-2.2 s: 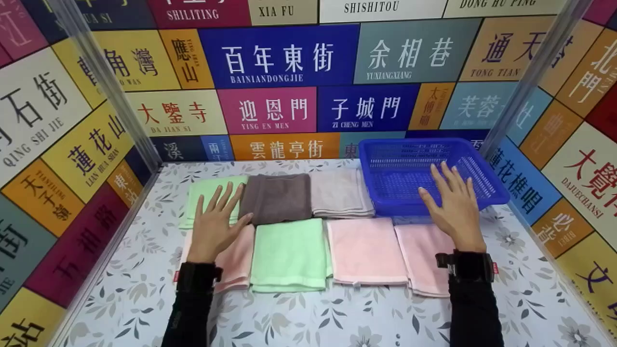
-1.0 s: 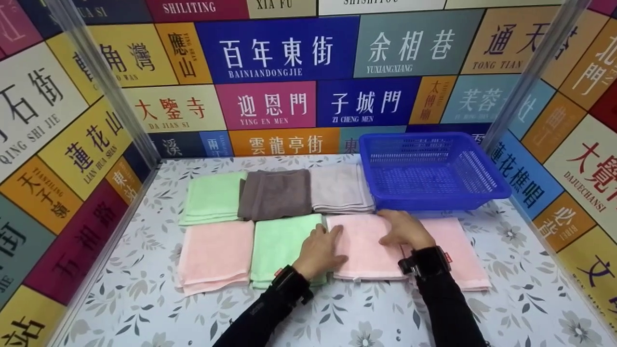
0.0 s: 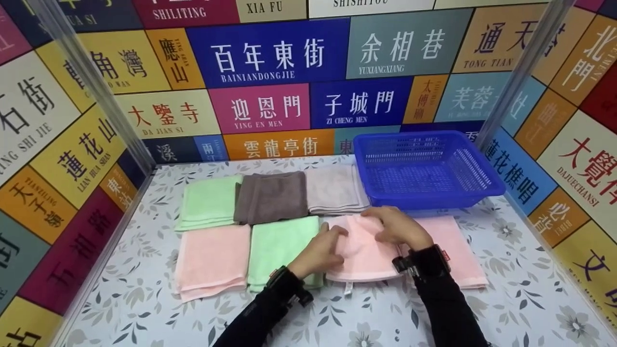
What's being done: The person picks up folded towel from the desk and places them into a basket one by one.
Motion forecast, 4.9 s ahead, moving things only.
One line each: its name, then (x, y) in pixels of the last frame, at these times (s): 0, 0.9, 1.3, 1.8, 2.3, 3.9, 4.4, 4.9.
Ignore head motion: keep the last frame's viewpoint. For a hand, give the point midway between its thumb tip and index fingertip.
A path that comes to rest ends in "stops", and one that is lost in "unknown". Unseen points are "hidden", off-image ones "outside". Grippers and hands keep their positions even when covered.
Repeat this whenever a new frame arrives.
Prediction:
pink folded towel: (362, 249) (384, 166) (392, 158) (393, 167) (391, 173) stops
green folded towel: (280, 250) (280, 250) (280, 250) (280, 250) (280, 250) (288, 252) (297, 252) (332, 253)
left hand: (349, 242) (368, 168) (377, 160) (383, 175) (394, 178) (295, 231) (289, 251) (323, 252)
right hand: (376, 221) (407, 149) (419, 146) (414, 162) (410, 174) (408, 189) stops

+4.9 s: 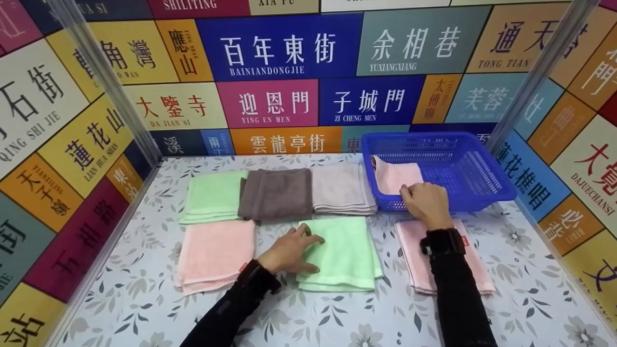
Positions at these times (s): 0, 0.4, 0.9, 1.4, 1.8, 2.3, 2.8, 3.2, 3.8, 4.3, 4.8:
green folded towel: (337, 254) (339, 253) (337, 254) (337, 255) (336, 251) (329, 221) (329, 215) (339, 203) (383, 160) (402, 160) (402, 170)
left hand: (327, 251) (323, 242) (329, 246) (333, 250) (331, 244) (324, 218) (325, 215) (335, 207) (373, 165) (392, 168) (394, 177)
right hand: (414, 191) (396, 187) (354, 237) (351, 244) (352, 239) (348, 215) (349, 210) (360, 197) (404, 154) (426, 154) (421, 175)

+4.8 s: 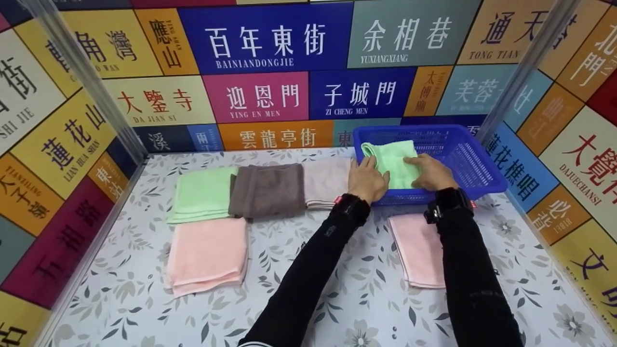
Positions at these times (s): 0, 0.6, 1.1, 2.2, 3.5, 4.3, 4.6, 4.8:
pink folded towel: (207, 254) (207, 254) (207, 254) hidden (330, 262) (335, 262) stops
right hand: (414, 168) (417, 177) (424, 163) (432, 186) (416, 174) (355, 232) (352, 238) (351, 240)

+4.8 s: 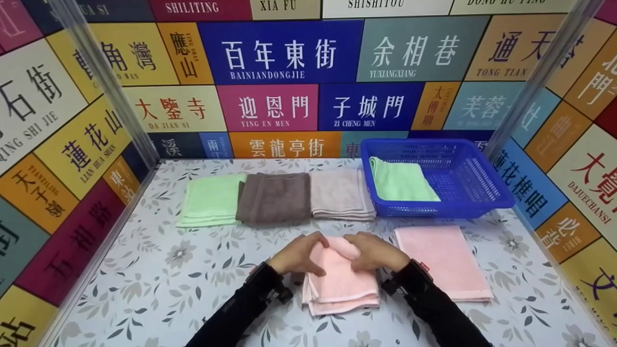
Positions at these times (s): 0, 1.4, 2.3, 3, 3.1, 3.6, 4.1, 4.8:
pink folded towel: (340, 274) (355, 210) (400, 167) (400, 176) stops
left hand: (331, 256) (339, 199) (380, 167) (392, 180) (393, 179) (395, 181) (404, 192) (403, 198)
right hand: (355, 250) (381, 190) (424, 156) (422, 175) (422, 176) (422, 180) (440, 176) (458, 191)

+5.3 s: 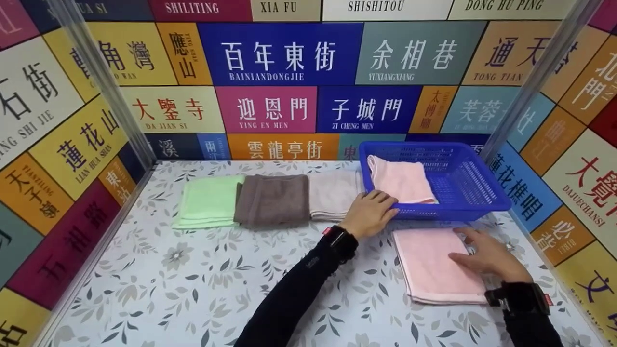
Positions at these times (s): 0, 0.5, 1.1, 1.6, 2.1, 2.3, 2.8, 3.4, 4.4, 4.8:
pink folded towel: (441, 265) (415, 264) (364, 263) (342, 264) (343, 267) (345, 265) (343, 229) (366, 198) (404, 172) (399, 178)
left hand: (403, 200) (400, 200) (344, 211) (329, 247) (332, 252) (334, 247) (329, 214) (348, 194) (390, 174) (389, 188)
right hand: (455, 236) (430, 239) (383, 236) (358, 239) (357, 242) (359, 240) (362, 213) (389, 185) (432, 168) (429, 183)

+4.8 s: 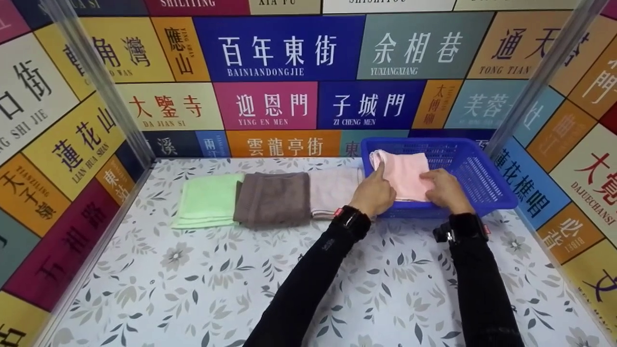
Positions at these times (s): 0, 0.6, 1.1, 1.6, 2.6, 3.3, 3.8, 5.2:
pale grey-pink folded towel: (334, 192) (334, 192) (334, 192) (342, 197) (346, 227) (354, 274) (363, 276) (417, 190)
brown folded towel: (273, 199) (273, 199) (273, 199) (273, 199) (270, 208) (270, 213) stops
left hand: (392, 186) (395, 179) (339, 208) (332, 207) (335, 237) (348, 282) (339, 250) (408, 185)
right hand: (433, 180) (430, 179) (432, 175) (426, 178) (427, 179) (425, 185) (392, 215) (431, 171)

